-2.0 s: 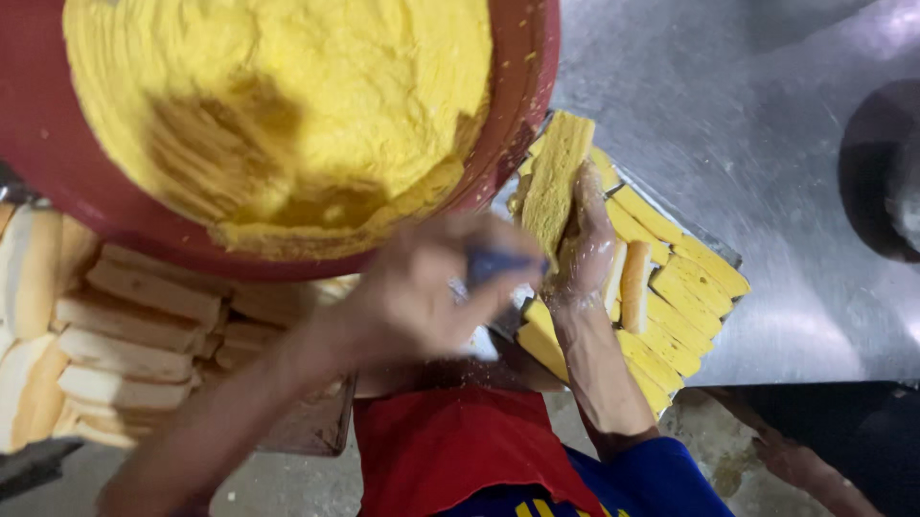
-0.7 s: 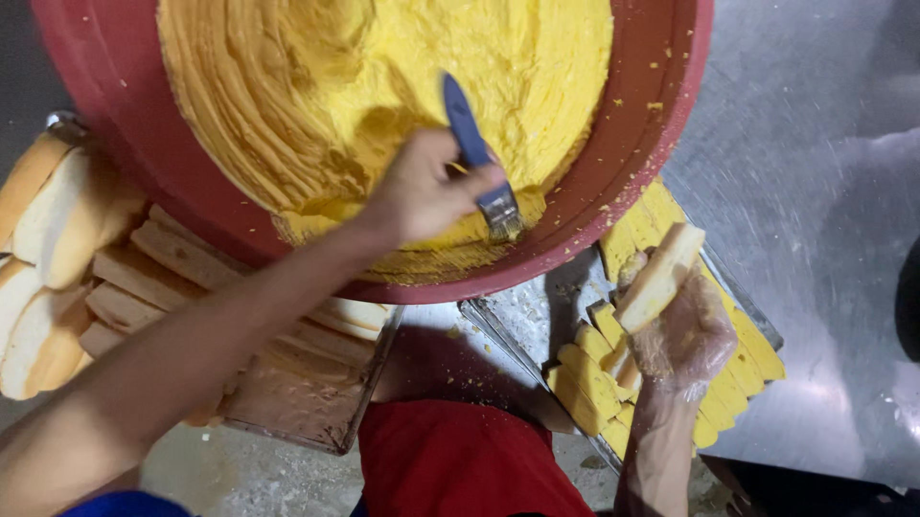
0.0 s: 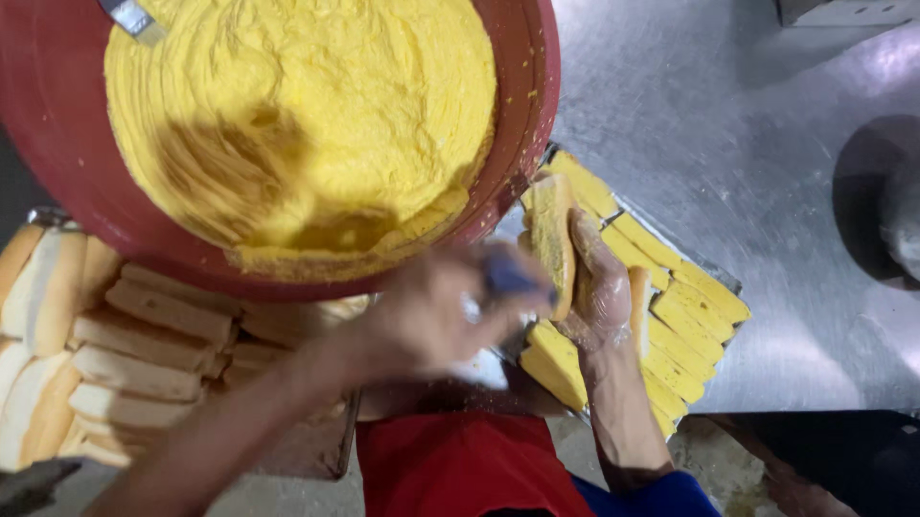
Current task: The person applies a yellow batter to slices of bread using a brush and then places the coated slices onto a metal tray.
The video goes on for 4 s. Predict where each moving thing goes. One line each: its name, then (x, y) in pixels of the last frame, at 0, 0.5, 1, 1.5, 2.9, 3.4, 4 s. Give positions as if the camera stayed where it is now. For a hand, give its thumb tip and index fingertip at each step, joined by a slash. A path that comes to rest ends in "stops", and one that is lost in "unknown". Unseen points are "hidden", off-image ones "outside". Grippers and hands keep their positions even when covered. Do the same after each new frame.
blue-handled pastry brush: (515, 280) (478, 194) (457, 152) (452, 139) (481, 197) (540, 183) (467, 157)
long bread slice: (552, 244) (545, 216) (524, 248) (540, 250) (576, 254) (569, 251) (577, 257)
left hand: (519, 293)/(534, 271) (502, 213)/(503, 199) (496, 188)/(500, 181) (486, 141)/(485, 132) (511, 223)/(515, 207) (553, 203)/(563, 194) (505, 173)/(503, 160)
right hand: (586, 216)/(553, 192) (586, 195)/(530, 192) (565, 208)/(519, 195) (576, 219)/(531, 205) (648, 218)/(569, 203) (632, 207)/(553, 194) (592, 220)/(563, 193)

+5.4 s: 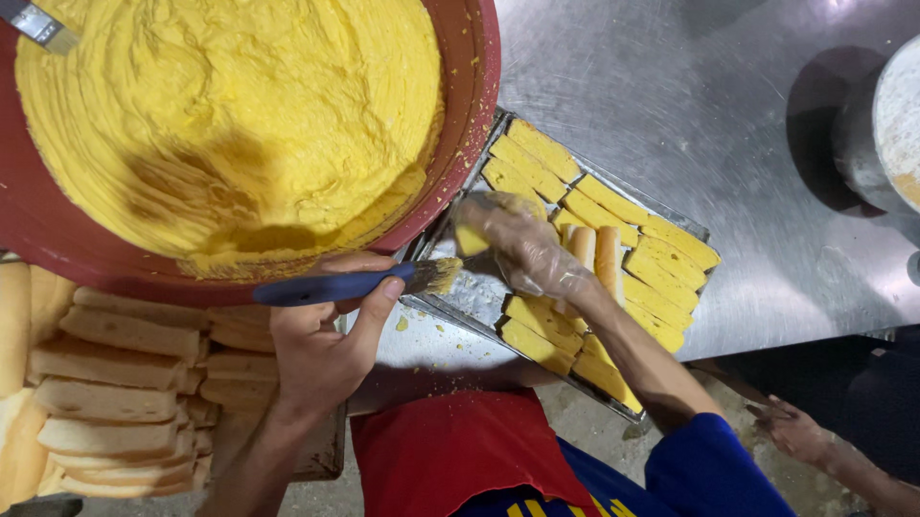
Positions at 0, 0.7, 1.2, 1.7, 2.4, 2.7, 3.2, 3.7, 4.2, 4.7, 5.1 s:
blue-handled pastry brush: (359, 284) (352, 279) (322, 287) (244, 280) (277, 173) (387, 135) (340, 145) (447, 192) (388, 58) (492, 309) (397, 201)
long bread slice: (479, 230) (489, 199) stops
long bread slice: (608, 264) (608, 264) (621, 252) (632, 243) (617, 204) (570, 195) (527, 203) (481, 204) (466, 213) (485, 183) (504, 174)
left hand: (393, 284)/(389, 267) (383, 280)/(379, 263) (355, 288)/(344, 267) (274, 276)/(250, 266) (320, 191)/(311, 172) (401, 148)/(405, 152) (349, 142)/(359, 145) (477, 202)/(475, 187) (431, 78)/(420, 66) (477, 299)/(500, 277) (442, 229)/(440, 209)
right hand: (483, 248)/(460, 191) (493, 224)/(512, 157) (552, 218)/(593, 158) (609, 256)/(635, 221) (694, 202)/(633, 187) (646, 186)/(610, 168) (600, 196)/(566, 172) (539, 171)/(526, 150) (524, 183)/(491, 153) (541, 150)/(508, 132) (572, 147)/(534, 140)

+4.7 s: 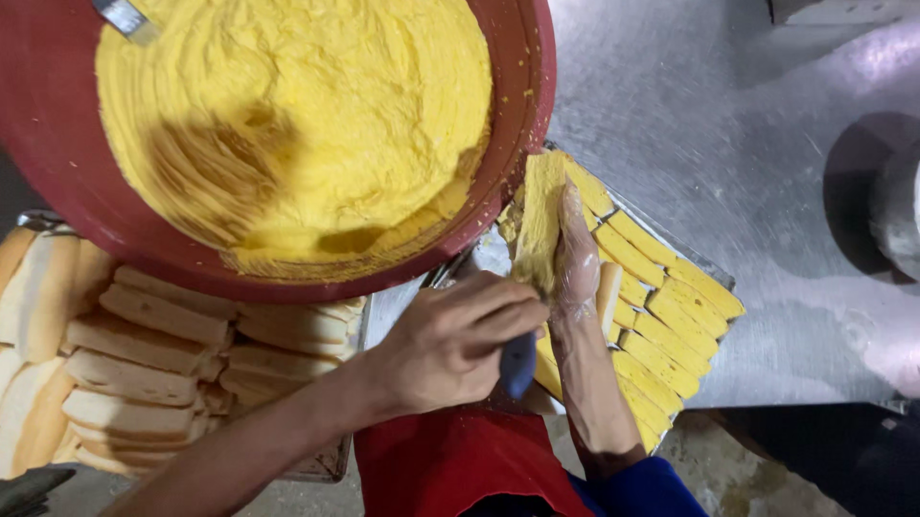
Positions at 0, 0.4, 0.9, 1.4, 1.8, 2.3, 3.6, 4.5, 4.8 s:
blue-handled pastry brush: (523, 337) (448, 227) (442, 156) (490, 273) (518, 228) (520, 333) (431, 181) (523, 155) (543, 326)
long bread slice: (539, 223) (568, 219) (592, 251) (579, 211) (560, 210) (557, 210) (597, 226) (559, 245) (563, 224)
left hand: (509, 327)/(535, 308) (487, 258)/(487, 239) (452, 176)/(437, 191) (520, 278)/(525, 264) (549, 220)/(549, 207) (536, 317)/(541, 306) (443, 205)/(443, 206) (545, 197)/(554, 183) (545, 310)/(560, 299)
right hand: (575, 192)/(545, 172) (605, 193)/(568, 182) (640, 236)/(601, 215) (628, 194)/(586, 176) (600, 197)/(563, 175) (602, 190)/(560, 162) (640, 211)/(615, 194) (597, 213)/(553, 197) (601, 189)/(570, 169)

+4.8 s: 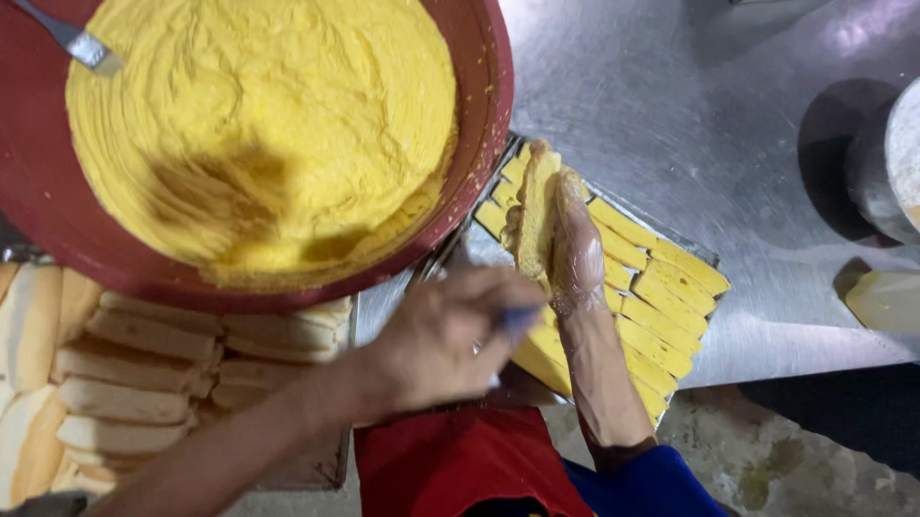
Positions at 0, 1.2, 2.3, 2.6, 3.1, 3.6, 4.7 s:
blue-handled pastry brush: (517, 316) (503, 206) (406, 173) (409, 172) (514, 188) (480, 372) (320, 332)
long bread slice: (536, 215) (521, 239) (544, 242) (540, 251) (545, 260) (560, 239) (487, 247)
left hand: (518, 301)/(533, 288) (510, 204)/(527, 195) (422, 186)/(416, 196) (440, 194)/(445, 187) (537, 196)/(541, 193) (498, 371)/(503, 342) (352, 329)/(339, 308)
right hand: (575, 179)/(544, 162) (567, 195)/(521, 188) (599, 242)/(574, 212) (576, 251)/(558, 209) (569, 256)/(550, 199) (580, 220)/(566, 196) (503, 272)/(531, 203)

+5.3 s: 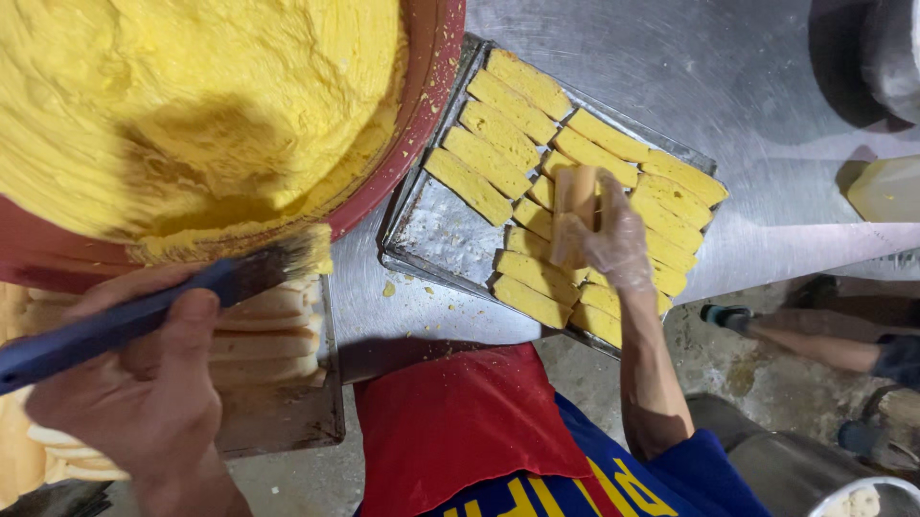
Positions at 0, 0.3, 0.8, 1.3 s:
blue-handled pastry brush: (165, 309) (40, 201) (363, 109) (290, 123)
long bread slice: (582, 208) (608, 179) (534, 165) (447, 172)
left hand: (200, 291)/(170, 277) (127, 177)/(120, 171) (379, 117)/(375, 117) (331, 142)/(341, 123)
right hand: (567, 219)/(609, 162) (668, 164)/(632, 141) (634, 148)/(604, 122) (550, 144)/(507, 127)

